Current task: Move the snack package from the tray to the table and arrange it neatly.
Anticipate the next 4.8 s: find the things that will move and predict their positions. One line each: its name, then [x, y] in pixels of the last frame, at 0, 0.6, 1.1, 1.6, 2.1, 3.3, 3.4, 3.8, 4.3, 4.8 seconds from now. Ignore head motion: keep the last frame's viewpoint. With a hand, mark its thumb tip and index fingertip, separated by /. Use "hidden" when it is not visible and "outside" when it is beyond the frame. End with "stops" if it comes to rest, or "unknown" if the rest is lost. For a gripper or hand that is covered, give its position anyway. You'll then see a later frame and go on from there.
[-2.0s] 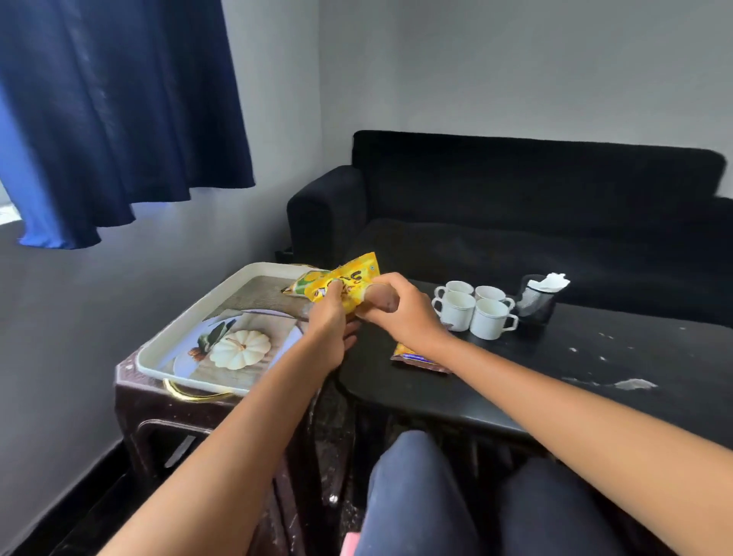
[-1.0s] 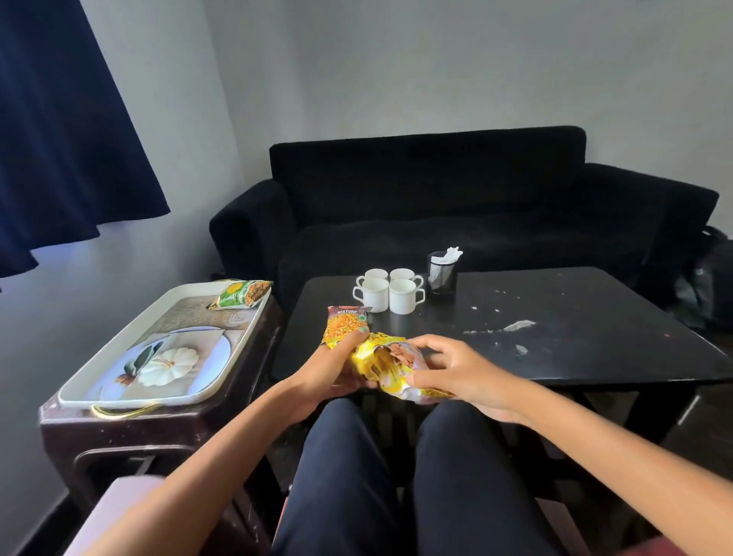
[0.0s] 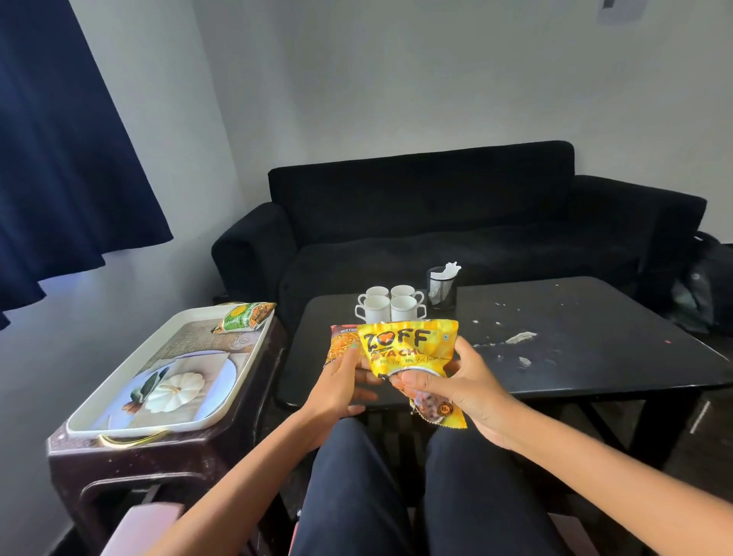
yellow Zoff soya chunks packet: [415, 367] [418, 363] [413, 372] [427, 362] [450, 350] [418, 375] [420, 375] [411, 375] [387, 343] [420, 315]
left hand: [361, 344]/[381, 368] [404, 375]/[410, 379] [401, 384]/[403, 386] [401, 377]/[406, 382] [401, 371]/[401, 378] [362, 332]/[384, 349] [362, 332]/[380, 353] [352, 339]/[367, 356] [344, 338]/[356, 340] [410, 384]/[393, 351]
right hand: [402, 384]/[416, 344] [405, 375]/[426, 339] [402, 386]/[421, 347] [417, 365]/[437, 342] [443, 342]/[460, 335] [460, 323]/[454, 340] [460, 322]/[455, 341] [449, 321]/[448, 341] [444, 344]/[437, 350] [475, 300]/[470, 308]

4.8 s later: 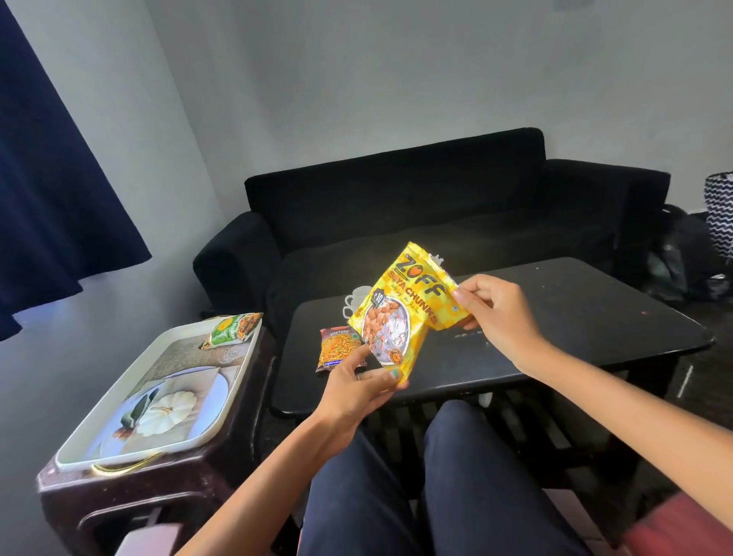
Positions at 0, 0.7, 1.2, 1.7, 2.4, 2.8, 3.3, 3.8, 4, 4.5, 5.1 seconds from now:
yellow Zoff soya chunks packet: [403, 311] [446, 339] [422, 361] [403, 351] [415, 361] [399, 352] [388, 350] stops
green Navratan Tadka snack packet: [231, 330] [231, 330] [231, 330] [231, 330] [231, 330] [231, 330] [231, 330] [231, 330] [231, 330] [236, 327] [359, 294]
left hand: [400, 379]/[381, 349] [410, 383]/[377, 348] [425, 373]/[419, 362] [397, 347]/[393, 346] [379, 375]/[366, 357] [365, 351]/[349, 329] [353, 355]/[342, 335] [268, 326]/[255, 308] [259, 329]/[232, 312] [255, 323]/[234, 322] [370, 310]/[361, 286]
right hand: [455, 291]/[451, 300] [452, 272]/[445, 281] [428, 299]/[421, 301] [407, 341]/[407, 337] [414, 367]/[428, 338] [397, 357]/[411, 327] [388, 351]/[401, 326] [400, 341]/[412, 338] [400, 342]/[410, 340] [404, 349]/[413, 342] [411, 339]/[421, 339]

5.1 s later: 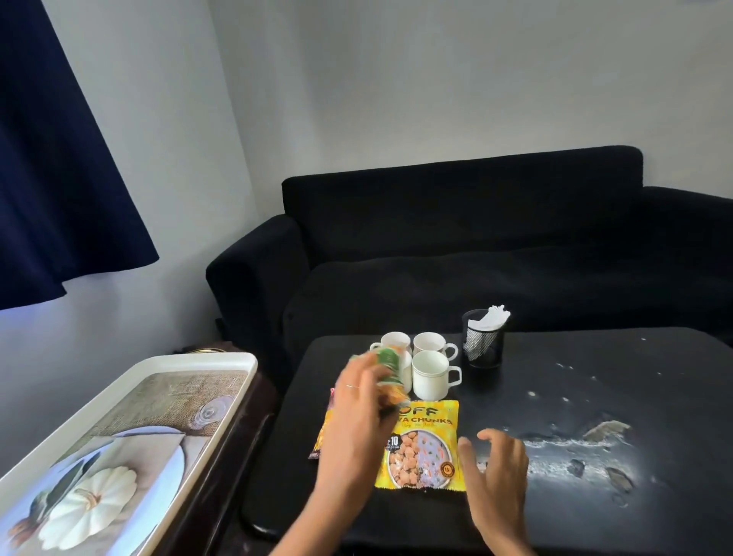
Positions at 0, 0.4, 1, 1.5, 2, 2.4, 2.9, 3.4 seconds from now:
green Navratan Tadka snack packet: [387, 374] [496, 480] [502, 477] [496, 437] [492, 437] [481, 429] [477, 425] [485, 429]
left hand: [400, 404]/[392, 367] [519, 550]/[514, 536] [544, 548]/[523, 485] [523, 472]/[518, 420] [437, 460]/[423, 414] [435, 452]/[425, 409] [445, 470]/[431, 424] [443, 475]/[429, 428]
right hand: [458, 443]/[473, 443] [535, 436]/[503, 458] [517, 455]/[513, 442] [526, 449]/[521, 433] [487, 448]/[513, 427] [470, 444]/[492, 423] [471, 451]/[499, 420] [478, 465]/[503, 437]

